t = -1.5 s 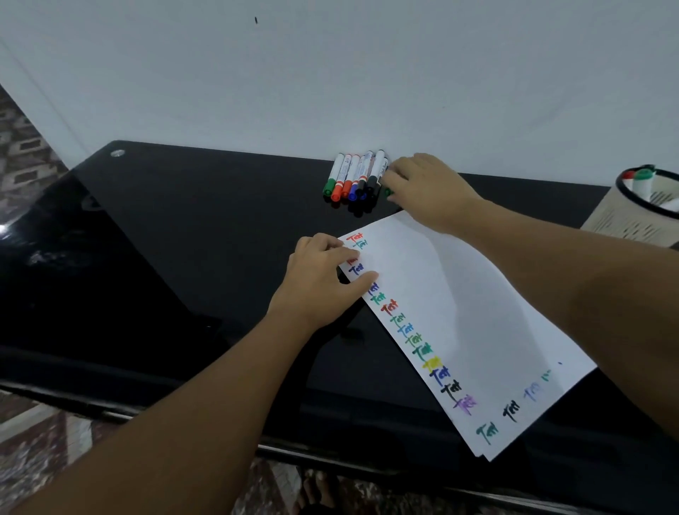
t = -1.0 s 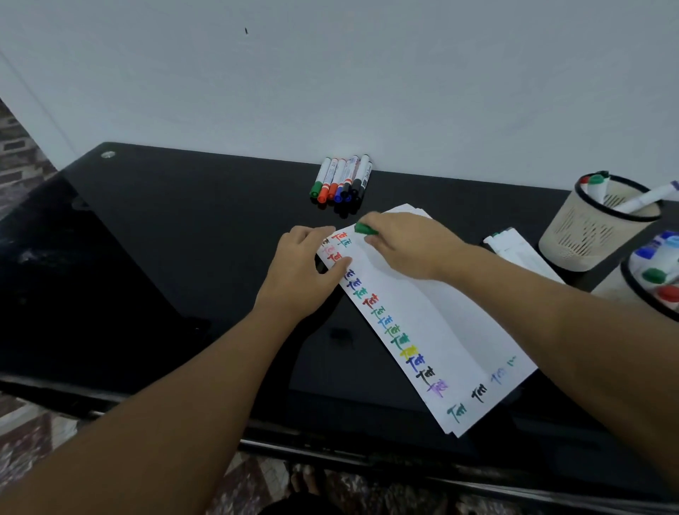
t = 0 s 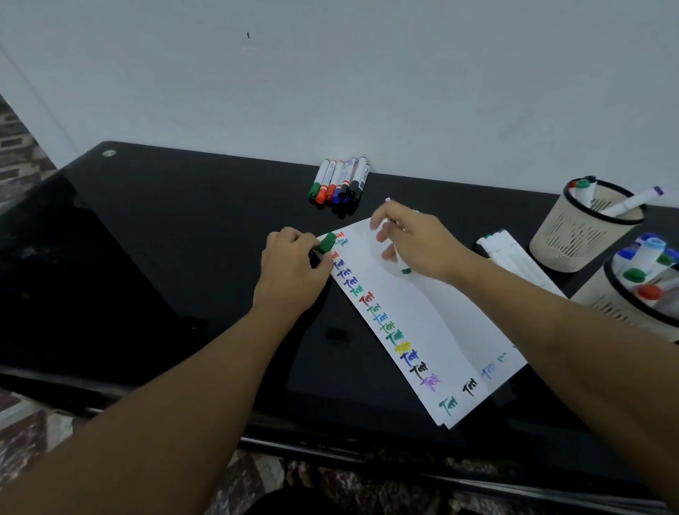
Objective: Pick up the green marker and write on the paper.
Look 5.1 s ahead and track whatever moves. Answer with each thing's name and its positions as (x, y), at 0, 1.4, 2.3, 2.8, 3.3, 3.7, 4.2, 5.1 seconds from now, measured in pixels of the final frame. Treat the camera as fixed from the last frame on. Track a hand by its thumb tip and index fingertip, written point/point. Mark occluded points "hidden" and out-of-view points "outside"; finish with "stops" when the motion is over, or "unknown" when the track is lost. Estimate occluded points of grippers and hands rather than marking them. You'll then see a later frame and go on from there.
green marker: (397, 242) (382, 233) (384, 232) (385, 233) (392, 235) (389, 203) (375, 239) (376, 237)
green marker cap: (327, 243) hidden hidden (317, 252) (316, 247) (317, 239) (325, 239) (365, 230)
left hand: (325, 253)/(316, 246) (326, 249)/(325, 234) (326, 249)/(325, 233) (327, 252)/(325, 226) (320, 248)/(318, 241) (315, 245)/(318, 236) (320, 247)/(323, 235) (350, 267)/(335, 231)
right hand: (393, 224)/(375, 227) (362, 235)/(360, 253) (365, 234)/(365, 255) (367, 234)/(368, 254) (381, 228)/(373, 222) (385, 224)/(372, 205) (379, 244)/(374, 236) (385, 244)/(360, 204)

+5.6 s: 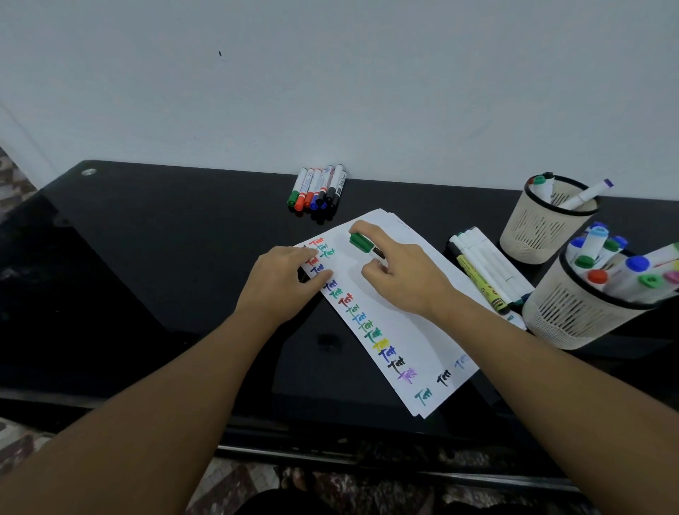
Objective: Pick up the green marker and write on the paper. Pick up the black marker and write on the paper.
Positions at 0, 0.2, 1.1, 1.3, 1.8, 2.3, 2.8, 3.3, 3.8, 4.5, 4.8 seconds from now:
green marker: (375, 251) (380, 242) (549, 137) (588, 146) (549, 196) stops
green marker cap: (361, 242) (370, 228) (530, 171) (560, 184) hidden hidden hidden hidden hidden hidden hidden
black marker: (335, 182) (335, 182) (335, 182) (335, 182) (335, 182) (335, 182) (335, 182) (332, 182) (332, 210) (333, 262) (335, 260)
black marker cap: (331, 193) (331, 193) (331, 193) (331, 193) (331, 193) (331, 193) (331, 193) hidden hidden (327, 261) (327, 258)
left hand: (327, 270)/(312, 248) (332, 271)/(315, 241) (378, 311)/(357, 271) (379, 312)/(357, 271) (380, 311)/(356, 270) (347, 280)/(333, 244) (328, 273)/(314, 250) (326, 270)/(315, 249) (324, 268)/(309, 241) (319, 271)/(321, 250) (319, 269)/(319, 243)
right hand: (373, 257)/(353, 227) (382, 247)/(362, 216) (545, 141)/(567, 129) (579, 150)/(594, 149) (562, 163)/(595, 152) (452, 196)/(451, 205) (363, 214)/(350, 201) (342, 197)/(327, 190) (332, 222)/(322, 206) (328, 260)/(330, 257) (332, 258)/(343, 265)

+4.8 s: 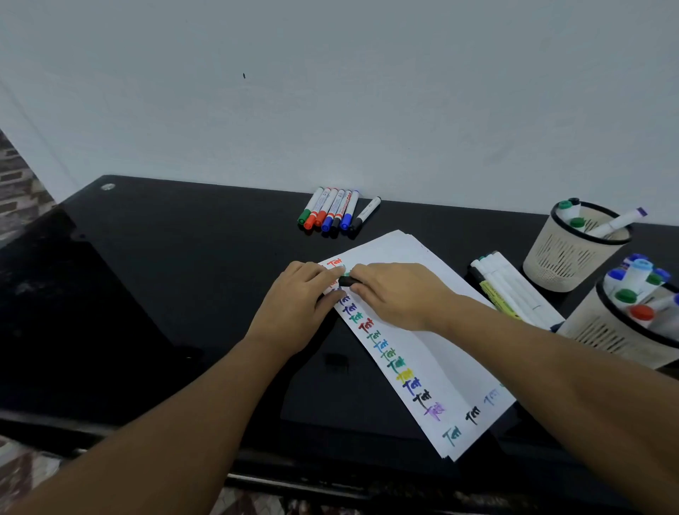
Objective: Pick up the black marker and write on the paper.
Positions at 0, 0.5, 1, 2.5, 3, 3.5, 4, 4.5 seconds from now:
black marker: (354, 282) (366, 274) (369, 270) (388, 265) (387, 265) (387, 265) (394, 262) (389, 256)
black marker cap: (346, 281) (339, 276) (325, 283) (324, 283) (323, 284) (323, 283) (323, 282) (328, 276)
left hand: (338, 292)/(338, 265) (332, 284)/(330, 272) (329, 285)/(332, 262) (329, 284)/(327, 263) (329, 283)/(326, 263) (330, 283)/(327, 262) (331, 285)/(324, 263) (324, 282)/(326, 271)
right hand: (352, 281)/(362, 288) (361, 273)/(355, 257) (369, 268)/(368, 258) (369, 266)/(373, 283) (369, 264)/(372, 283) (369, 265)/(374, 288) (374, 261)/(376, 276) (384, 264)/(378, 230)

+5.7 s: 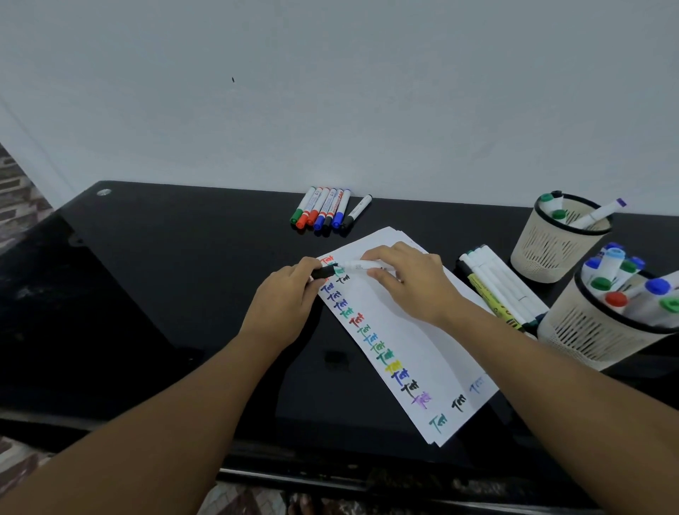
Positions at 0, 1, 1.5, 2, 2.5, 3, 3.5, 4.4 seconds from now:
black marker: (366, 265) (353, 268) (387, 265) (424, 258) (584, 155) (575, 220) stops
black marker cap: (324, 273) (339, 262) (377, 255) (459, 227) (561, 193) hidden hidden hidden
left hand: (320, 277)/(319, 269) (331, 283)/(314, 231) (336, 293)/(322, 265) (376, 329)/(354, 281) (380, 330)/(353, 286) (381, 331)/(354, 286) (369, 316)/(343, 267) (344, 296)/(326, 270)
right hand: (374, 263)/(364, 255) (360, 274)/(335, 239) (387, 268)/(364, 237) (422, 259)/(426, 254) (574, 155)/(595, 151) (584, 179)/(615, 174) (487, 191)/(493, 200) (361, 226)/(347, 215)

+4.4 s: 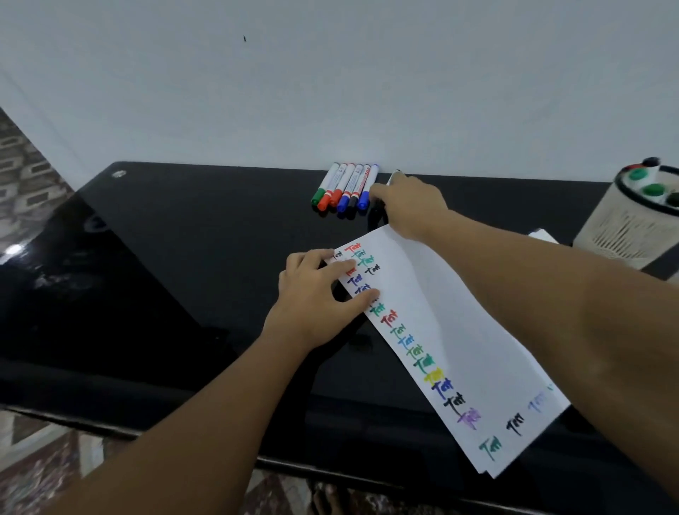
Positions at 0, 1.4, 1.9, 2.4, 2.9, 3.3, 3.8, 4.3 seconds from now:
black marker: (387, 191) (410, 246) (403, 247) (430, 256) (414, 261) (414, 262) (419, 260) (422, 258)
black marker cap: (378, 206) (352, 259) stops
left hand: (373, 290)/(352, 259) (344, 271)/(338, 258) (349, 274)/(357, 255) (352, 278)/(355, 263) stops
right hand: (391, 208)/(375, 195) (423, 252)/(400, 251) (404, 252)/(402, 249) (400, 252)/(404, 273) (386, 266)/(385, 277) (388, 265)/(390, 274) (393, 264)/(394, 274) (395, 262)/(398, 277)

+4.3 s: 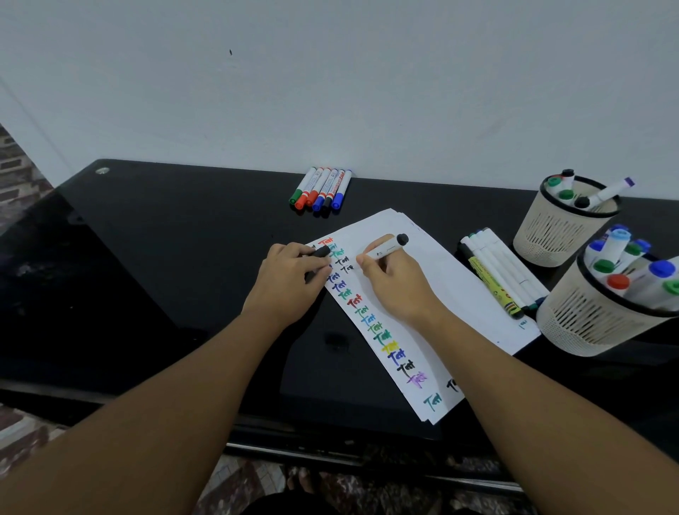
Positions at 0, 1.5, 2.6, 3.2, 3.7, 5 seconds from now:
black marker: (384, 248) (372, 258) (352, 263) (369, 258) (391, 255) (603, 133)
black marker cap: (320, 252) (318, 254) (329, 262) (354, 247) (379, 242) (565, 176)
left hand: (325, 267)/(327, 255) (311, 257)/(317, 243) (324, 266)/(329, 237) (332, 275)/(320, 260) (333, 274)/(320, 258) (372, 302)/(350, 263)
right hand: (360, 252)/(363, 266) (372, 262)/(365, 254) (345, 259)/(341, 243) (369, 258)/(345, 227) (386, 256)/(372, 223) (591, 135)/(603, 134)

